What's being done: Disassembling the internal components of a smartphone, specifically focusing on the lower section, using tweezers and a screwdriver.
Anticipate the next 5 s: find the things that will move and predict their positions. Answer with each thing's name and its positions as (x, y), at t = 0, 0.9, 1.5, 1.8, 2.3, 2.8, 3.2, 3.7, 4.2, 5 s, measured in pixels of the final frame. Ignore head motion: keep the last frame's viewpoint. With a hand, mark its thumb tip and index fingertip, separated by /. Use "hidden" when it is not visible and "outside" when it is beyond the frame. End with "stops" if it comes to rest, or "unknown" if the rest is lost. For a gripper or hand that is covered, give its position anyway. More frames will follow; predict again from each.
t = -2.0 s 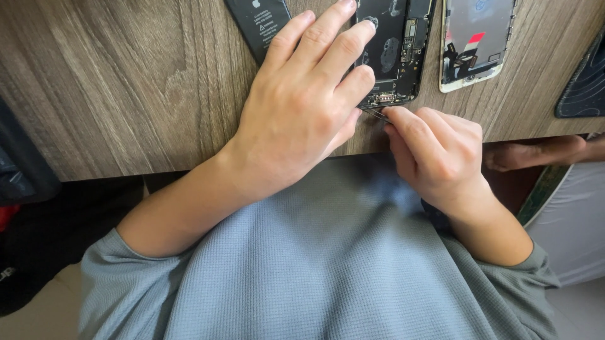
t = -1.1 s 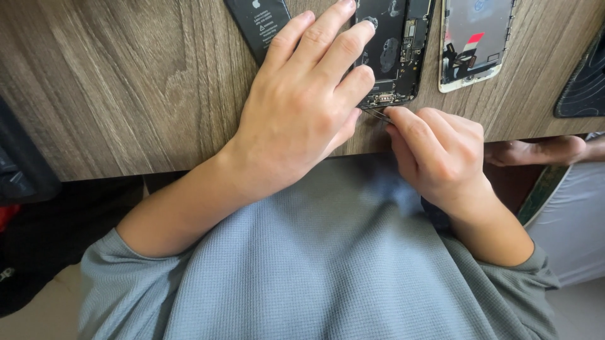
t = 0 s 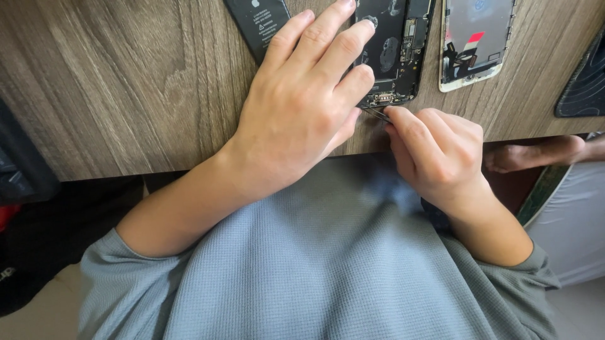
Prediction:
left hand: (355, 100)/(361, 76) (348, 80)/(350, 95) (353, 75)/(348, 96) (349, 79)/(349, 96) (345, 76)/(348, 95) (346, 75)/(349, 96) (349, 74)/(348, 96) (350, 73)/(349, 94) (348, 71)/(347, 95) (347, 77)/(348, 96)
right hand: (394, 124)/(393, 111) (393, 123)/(390, 111) (399, 122)/(391, 111) (406, 115)/(398, 107) (404, 103)/(395, 100) (401, 98)/(397, 102) (405, 99)/(400, 102) (409, 96)/(388, 96) (398, 94)/(389, 95) (404, 98)/(394, 99)

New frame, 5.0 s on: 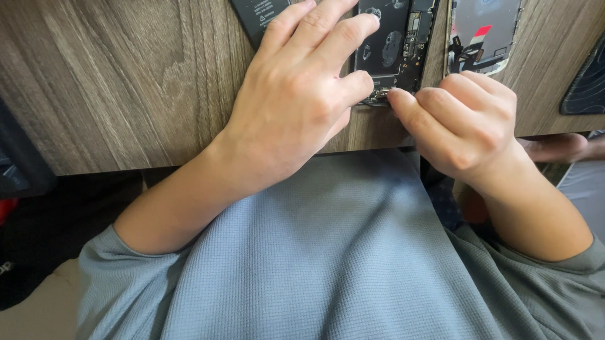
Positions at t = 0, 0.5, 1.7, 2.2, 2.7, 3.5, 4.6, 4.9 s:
open black smartphone chassis: (393, 42) (393, 43) (393, 42) (393, 42) (392, 42) (395, 17) (341, 5) (337, 9)
black curved tweezers: (384, 106) (384, 111) (386, 105) (386, 105) (387, 107) (463, 124) (519, 62) (491, 78)
left hand: (350, 70)/(350, 89) (349, 70)/(351, 89) (349, 66)/(349, 89) (349, 64)/(349, 89) (349, 69)/(349, 89) (416, 50)/(396, 80) (386, 19)/(403, 24) (382, 20)/(411, 19)
right hand: (407, 93)/(397, 93) (405, 94)/(402, 100) (401, 91)/(396, 92) (401, 95)/(394, 92) (404, 106)/(399, 96) (457, 121)/(460, 107) (518, 75)/(518, 50) (483, 80)/(498, 72)

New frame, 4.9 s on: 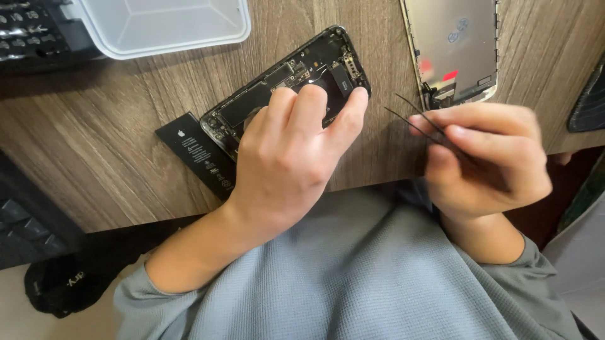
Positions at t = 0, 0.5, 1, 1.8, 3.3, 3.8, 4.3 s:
black curved tweezers: (446, 142) (409, 133) (408, 131) (407, 129) (428, 129) outside outside
left hand: (330, 98)/(359, 93) (335, 102)/(354, 90) (341, 102)/(356, 89) (339, 101)/(356, 90) (346, 113)/(372, 92) (340, 121)/(365, 103) (336, 121)/(360, 102)
right hand: (437, 146)/(455, 134) (404, 127)/(417, 136) (405, 129)/(417, 136) (404, 127)/(420, 135) (428, 144)/(430, 119) outside outside

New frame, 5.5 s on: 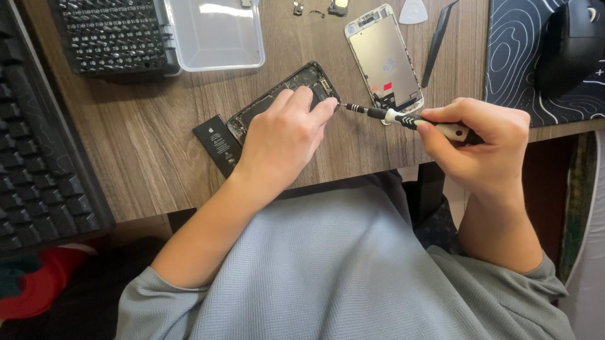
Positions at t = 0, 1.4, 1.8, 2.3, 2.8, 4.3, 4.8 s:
black and white precision screwdriver: (406, 120) (414, 137) (420, 131) (422, 124) (428, 112) (398, 101) (399, 99)
left hand: (312, 121)/(328, 102) (330, 114)/(331, 115) (248, 48)/(246, 74) outside/(213, 8) (269, 51)/(268, 58) (326, 134)/(331, 97) (325, 133)/(330, 98)
right hand: (420, 119)/(427, 122) (434, 138)/(445, 128) (441, 134)/(453, 122) (441, 126)/(450, 119) (446, 114)/(457, 109) (409, 97)/(420, 98) (411, 97)/(419, 94)

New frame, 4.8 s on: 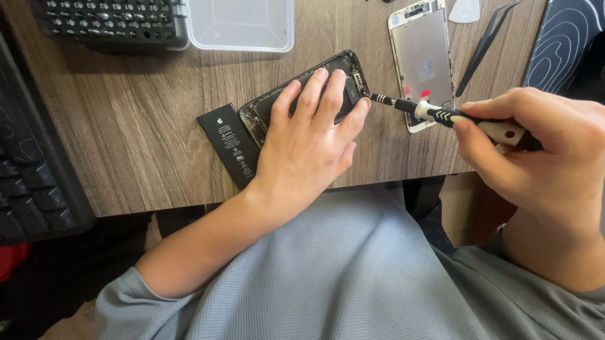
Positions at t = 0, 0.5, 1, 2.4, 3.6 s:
open black smartphone chassis: (304, 102) (306, 103) (315, 100) (315, 100) (331, 101)
black and white precision screwdriver: (444, 115) (469, 117) (462, 155) (500, 117) hidden
left hand: (348, 138)/(365, 101) (342, 128)/(359, 114) (358, 128)/(358, 124) (292, 22)/outside (317, 122)/(353, 85)
right hand: (459, 115)/(469, 113) (490, 120)/(504, 107) (491, 158)/(504, 141) (532, 127)/(536, 119) (513, 56)/(519, 72)

